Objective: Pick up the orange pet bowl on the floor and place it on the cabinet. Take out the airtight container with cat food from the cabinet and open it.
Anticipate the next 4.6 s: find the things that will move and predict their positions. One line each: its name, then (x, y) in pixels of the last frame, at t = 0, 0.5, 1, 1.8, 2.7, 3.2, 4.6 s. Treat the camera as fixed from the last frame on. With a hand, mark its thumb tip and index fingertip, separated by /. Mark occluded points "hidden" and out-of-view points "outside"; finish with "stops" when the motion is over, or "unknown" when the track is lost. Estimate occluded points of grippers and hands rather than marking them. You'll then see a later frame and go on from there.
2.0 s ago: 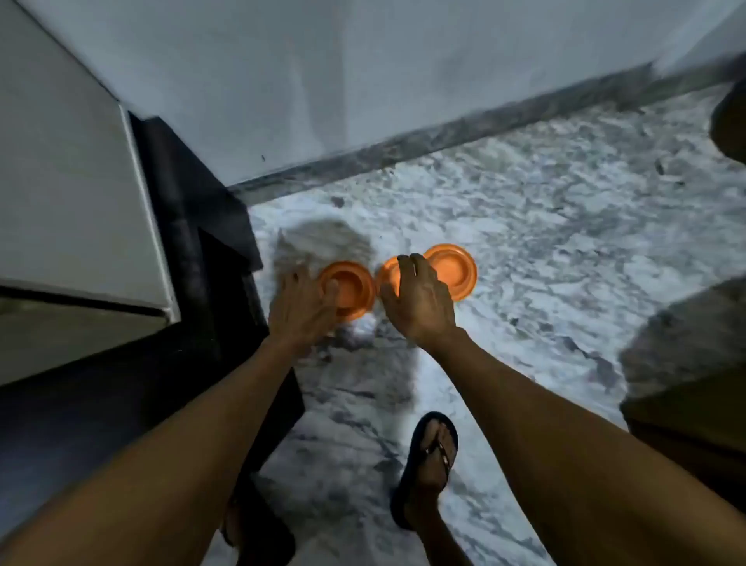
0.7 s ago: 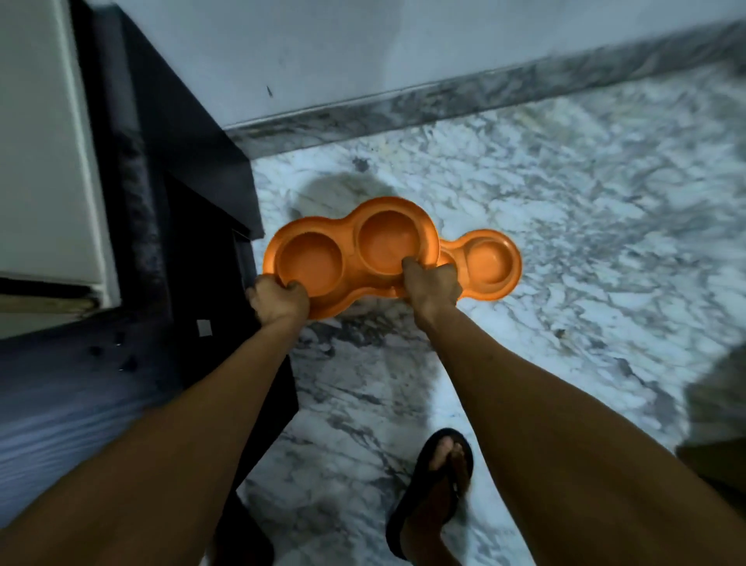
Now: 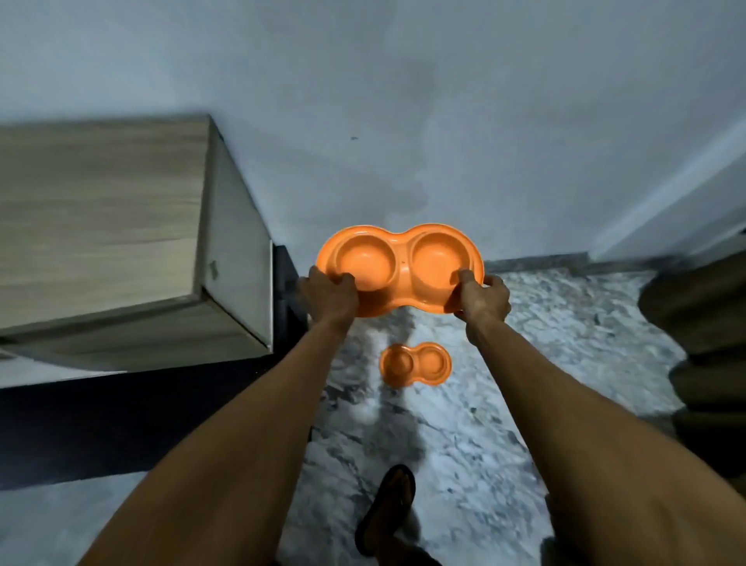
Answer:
orange double pet bowl: (401, 268) (176, 268) outside outside outside outside outside
left hand: (345, 275)/(330, 277) (57, 280)/(52, 280) outside outside outside outside outside
right hand: (460, 267)/(472, 278) (260, 260)/(306, 271) outside outside outside outside outside

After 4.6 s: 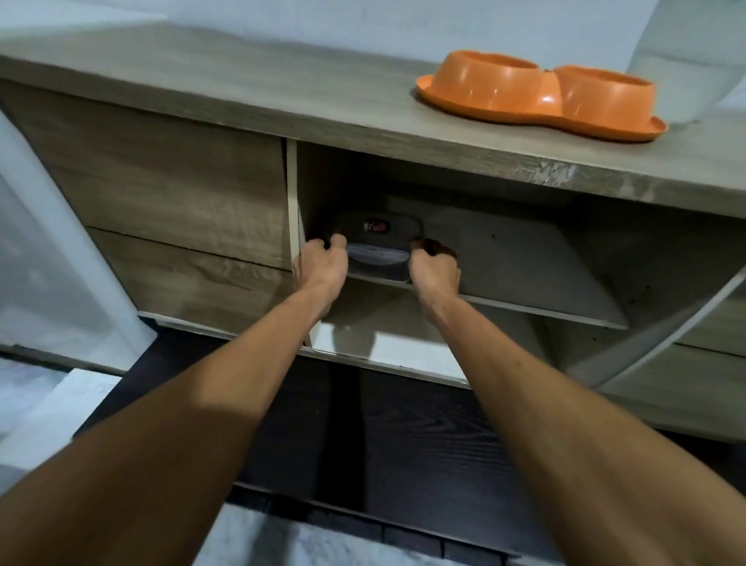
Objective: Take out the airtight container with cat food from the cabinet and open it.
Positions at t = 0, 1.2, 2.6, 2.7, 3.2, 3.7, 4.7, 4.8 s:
clear plastic food container: (378, 257) outside (346, 51) (348, 61) (345, 62) (340, 45) (340, 69) (340, 65)
clip-lock container lid with label: (378, 230) outside (348, 38) (350, 49) (348, 51) (345, 33) (345, 56) (345, 52)
left hand: (336, 232)/(335, 247) outside outside/(281, 28) outside/(285, 38) outside/(290, 42) outside/(245, 15) (334, 32)/(306, 52) (333, 30)/(303, 50)
right hand: (416, 242)/(418, 252) outside (424, 2)/(418, 43) (420, 11)/(411, 55) (418, 16)/(412, 56) (398, 5)/(412, 25) (336, 11)/(353, 55) (335, 5)/(351, 51)

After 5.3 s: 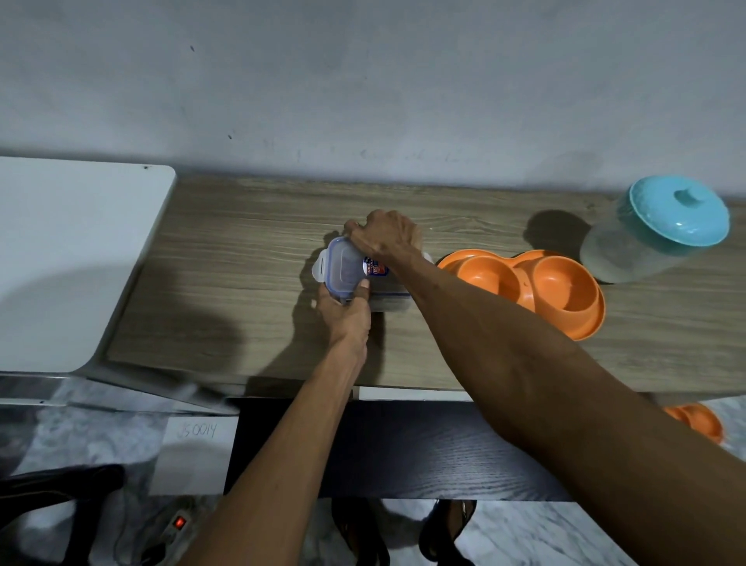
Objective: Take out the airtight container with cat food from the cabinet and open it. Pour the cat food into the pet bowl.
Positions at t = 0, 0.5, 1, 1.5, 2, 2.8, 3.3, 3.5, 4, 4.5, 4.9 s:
clear plastic food container: (373, 286) (373, 287) (368, 287) (369, 274) (370, 275) (379, 270) (556, 242) (592, 257) (598, 261) (583, 264) (582, 265)
clip-lock container lid with label: (373, 268) (373, 266) (366, 244) (377, 208) (375, 216) stops
left hand: (367, 284)/(341, 275) (359, 275)/(351, 278) (315, 278)/(339, 293) (333, 279)/(332, 272) (331, 280)/(331, 275) (323, 274)/(335, 288) (451, 306)/(431, 280) (474, 328)/(451, 288) (465, 325)/(446, 292) stops
right hand: (352, 221)/(369, 242) (414, 246)/(432, 252) (403, 232)/(413, 227) (411, 205)/(411, 201) (408, 212)/(412, 215) (416, 257)/(416, 259) (574, 226)/(596, 237) (600, 243)/(625, 252) (580, 249)/(617, 257) (567, 261)/(599, 261) (566, 261)/(599, 262)

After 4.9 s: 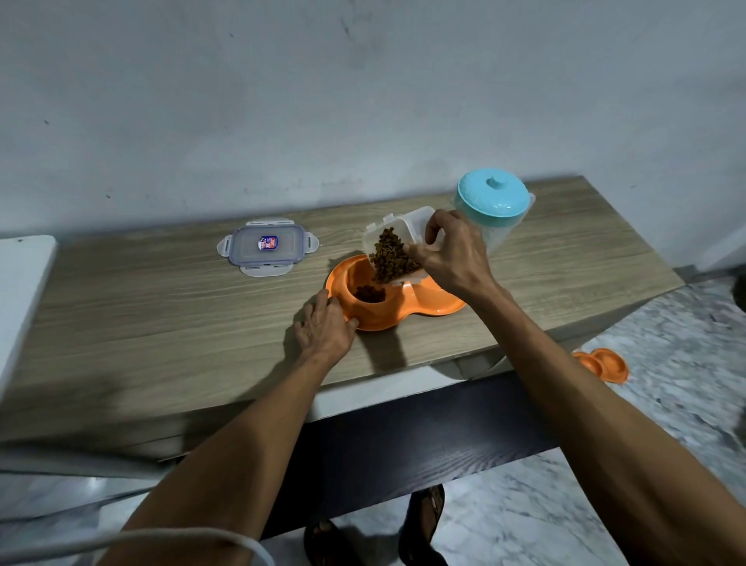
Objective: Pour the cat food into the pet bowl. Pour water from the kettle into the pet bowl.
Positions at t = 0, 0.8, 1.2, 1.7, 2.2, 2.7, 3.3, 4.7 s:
clear plastic food container: (402, 245) (403, 245) (405, 245) (415, 230) (361, 212) (358, 222) stops
left hand: (357, 320)/(339, 300) (357, 320)/(340, 300) (358, 319)/(340, 301) (360, 319)/(338, 299) (359, 321)/(336, 292) (358, 320)/(333, 288) (415, 289)/(386, 257) (450, 291)/(406, 253)
right hand: (407, 247)/(430, 242) (407, 248)/(431, 245) (413, 240)/(436, 241) (451, 231)/(452, 230) (397, 205)/(391, 205) (387, 210)/(391, 215) (474, 138)/(463, 151) (520, 175)/(526, 187)

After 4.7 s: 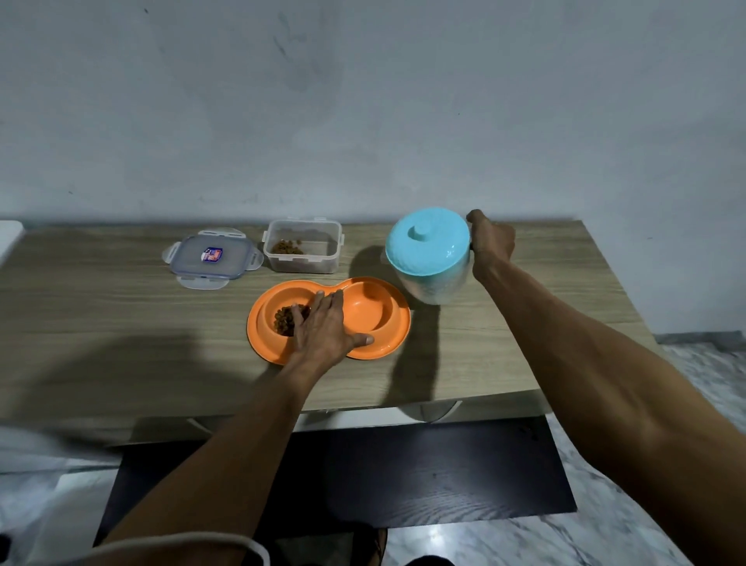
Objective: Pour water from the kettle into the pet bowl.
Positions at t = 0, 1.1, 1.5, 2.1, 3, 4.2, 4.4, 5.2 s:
right hand: (468, 219)/(472, 233) (448, 207)/(461, 227) (450, 209)/(461, 230) (452, 205)/(463, 227) (448, 207)/(459, 226) (452, 207)/(465, 226) (464, 211)/(470, 230) (471, 229)/(473, 236)

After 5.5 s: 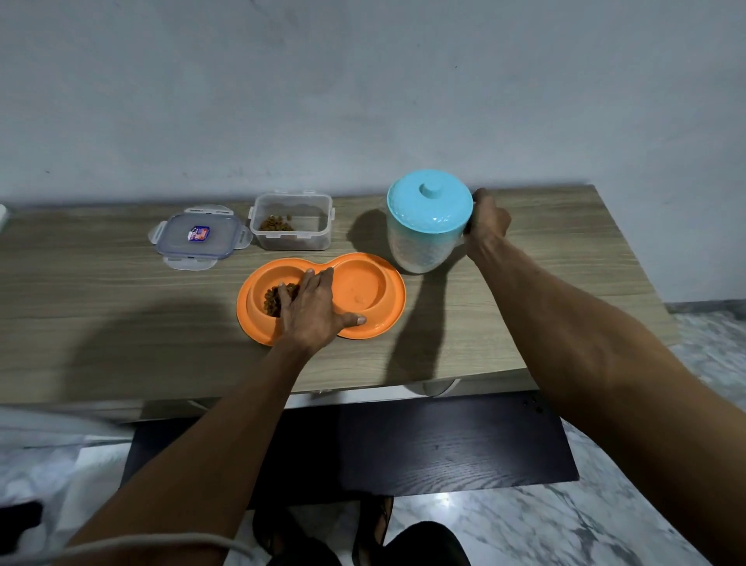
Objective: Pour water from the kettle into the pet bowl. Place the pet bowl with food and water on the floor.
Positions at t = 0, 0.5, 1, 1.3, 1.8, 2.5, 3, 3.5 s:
orange double pet bowl: (322, 298) (322, 298) (319, 299) (321, 306) (420, 350) outside outside outside
left hand: (363, 313)/(328, 264) (341, 287)/(298, 255) (263, 296)/(245, 304) (269, 298)/(254, 311) (363, 326)/(343, 320) (721, 470)/(667, 455) outside (743, 352)/(710, 356)
right hand: (469, 199)/(465, 207) (493, 242)/(480, 255) (380, 283)/(401, 294) (382, 294)/(404, 308) (497, 360)/(511, 378) outside outside outside

